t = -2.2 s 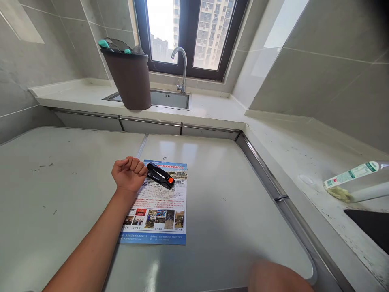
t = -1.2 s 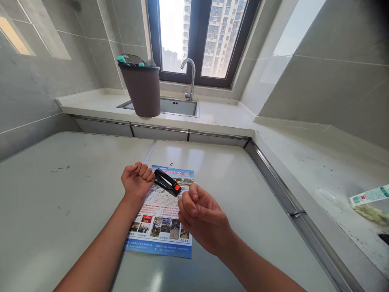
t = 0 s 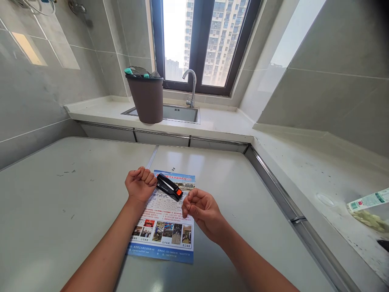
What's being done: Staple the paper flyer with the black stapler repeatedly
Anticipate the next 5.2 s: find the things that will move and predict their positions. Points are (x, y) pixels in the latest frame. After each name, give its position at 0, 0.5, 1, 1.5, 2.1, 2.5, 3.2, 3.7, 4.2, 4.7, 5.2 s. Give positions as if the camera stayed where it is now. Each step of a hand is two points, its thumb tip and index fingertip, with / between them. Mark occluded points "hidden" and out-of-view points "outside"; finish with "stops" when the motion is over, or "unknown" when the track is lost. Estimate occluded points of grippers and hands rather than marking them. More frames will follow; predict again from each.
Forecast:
black stapler with orange button: (169, 187) (169, 187) (169, 187) (167, 186) (205, 193) (206, 195) (208, 195) (208, 195) stops
blue and white paper flyer: (166, 213) (166, 213) (166, 213) (166, 213) (211, 224) (211, 227) stops
left hand: (141, 171)/(137, 180) (142, 171)/(137, 180) (141, 171)/(137, 180) (140, 170)/(137, 180) (183, 184)/(175, 192) (190, 205)/(194, 193) (190, 200)/(193, 195) (191, 201)/(192, 196) (188, 189)/(189, 191) stops
right hand: (191, 207)/(190, 202) (191, 211)/(194, 201) (184, 197)/(184, 193) (168, 193)/(167, 181) (208, 200)/(204, 191) (210, 199)/(205, 190) (224, 188)/(229, 199) (225, 191)/(235, 199) (234, 197)/(230, 185) (234, 209)/(228, 193) (231, 211)/(225, 196)

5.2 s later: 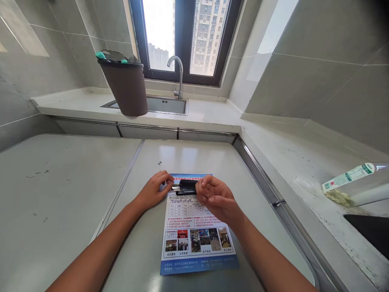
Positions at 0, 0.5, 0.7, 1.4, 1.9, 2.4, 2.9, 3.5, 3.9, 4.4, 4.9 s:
black stapler with orange button: (188, 187) (190, 187) (189, 187) (192, 187) (194, 180) (194, 181) (194, 181) (202, 177) (196, 183) stops
left hand: (172, 182)/(173, 186) (172, 182)/(173, 185) (172, 182)/(173, 185) (168, 177)/(169, 180) (163, 168)/(170, 171) (163, 172)/(174, 176) (166, 178)/(174, 178) (166, 174)/(169, 174) (172, 181)/(176, 182) (177, 191)/(180, 191) (179, 195)/(180, 189)
right hand: (209, 201)/(204, 187) (211, 202)/(206, 188) (210, 196)/(205, 184) (202, 179)/(198, 172) (198, 185)/(195, 177) (196, 191)/(186, 193) (194, 193)/(185, 194) (201, 181)/(202, 173) (196, 187)/(195, 178) (194, 189)/(194, 179) (182, 203)/(178, 195)

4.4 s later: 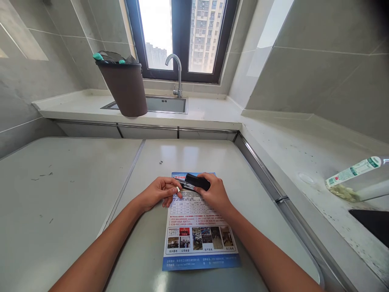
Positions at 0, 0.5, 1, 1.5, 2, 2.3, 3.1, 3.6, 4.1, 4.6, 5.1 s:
small strip of staples: (178, 190) (179, 192) (180, 194) (182, 197) (234, 168) (227, 170) (222, 166) (221, 166) stops
left hand: (179, 189)/(182, 189) (181, 194)/(182, 188) (183, 199)/(177, 195) (181, 196)/(171, 193) (158, 168)/(157, 177) (160, 170)/(162, 170) (158, 174)/(165, 166) (158, 173)/(164, 173) (162, 174)/(170, 171) (170, 174)/(173, 175) (176, 182)/(180, 183)
right hand: (196, 187)/(196, 177) (184, 202)/(180, 194) (187, 199)/(178, 200) (187, 198)/(182, 200) (227, 166)/(224, 165) (223, 170)/(221, 171) (221, 168)/(219, 163) (220, 168)/(217, 164) (219, 169)/(216, 164) (216, 168)/(213, 165) (198, 189)/(195, 178)

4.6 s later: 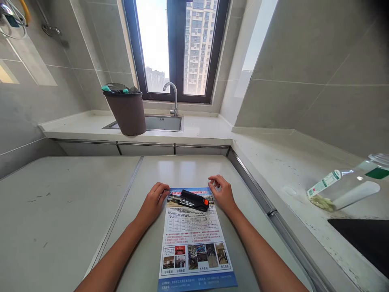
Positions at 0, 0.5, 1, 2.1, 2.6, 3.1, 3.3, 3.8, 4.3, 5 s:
black stapler with orange button: (194, 200) (194, 198) (195, 200) (193, 199) (197, 202) (186, 210) (191, 199) (195, 191) (193, 193) (187, 205)
blue and white paper flyer: (193, 234) (193, 234) (193, 234) (193, 234) (193, 234) (193, 234) (193, 234) (184, 228) (179, 230) (189, 231)
left hand: (167, 190)/(170, 192) (172, 198)/(177, 199) (172, 198)/(175, 196) (169, 199)/(171, 198) (168, 203)/(169, 203) (171, 205)/(172, 200) (168, 196)/(168, 196) (167, 197)/(172, 193) (164, 197)/(172, 192) (168, 196)/(171, 192)
right hand: (210, 184)/(208, 181) (194, 205)/(190, 194) (193, 207)/(189, 194) (191, 208)/(188, 195) (191, 208)/(188, 197) (184, 214)/(182, 202) (188, 205)/(186, 194) (196, 195)/(193, 187) (193, 197)/(191, 190) (189, 212)/(185, 203)

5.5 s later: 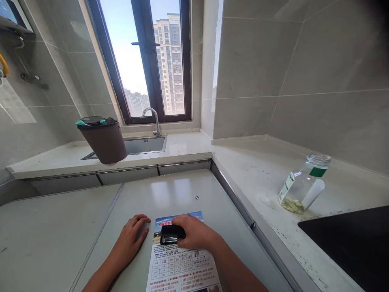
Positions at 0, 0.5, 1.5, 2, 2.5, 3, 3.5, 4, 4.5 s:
black stapler with orange button: (173, 234) (170, 233) (169, 232) (170, 232) (189, 229) (195, 229) (197, 229) (176, 231) (125, 237)
blue and white paper flyer: (182, 263) (177, 262) (177, 262) (177, 262) (197, 260) (199, 257) (200, 255) (180, 257) (126, 269)
left hand: (147, 228)/(151, 222) (148, 228)/(152, 221) (140, 221)/(141, 224) (135, 218)/(126, 237) (136, 218)/(126, 238) (133, 216)/(127, 237) (134, 216)/(124, 236) (113, 213)/(105, 234) (67, 226)/(73, 246)
right hand: (180, 242)/(174, 234) (175, 240)/(168, 229) (171, 241)/(165, 230) (167, 240)/(164, 230) (189, 240)/(187, 229) (192, 201)/(196, 212) (193, 207)/(193, 195) (184, 211)/(174, 197) (139, 219)/(133, 203)

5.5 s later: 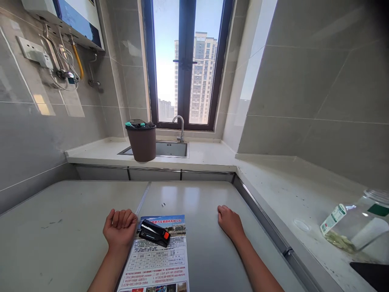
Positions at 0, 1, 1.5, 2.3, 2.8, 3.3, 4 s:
black stapler with orange button: (154, 233) (154, 233) (154, 233) (191, 232) stops
blue and white paper flyer: (158, 261) (158, 261) (158, 261) (194, 267) (198, 271) stops
left hand: (116, 210)/(115, 227) (121, 209)/(119, 226) (132, 206)/(126, 223) (168, 218)/(171, 221) (179, 239)/(183, 229) (179, 239)/(179, 234) (180, 237)/(180, 232)
right hand: (223, 213)/(220, 216) (223, 212)/(220, 216) (171, 250)/(169, 225) (199, 248)/(205, 238) (196, 238)/(195, 232) (203, 224)/(206, 233) (196, 232)/(196, 221)

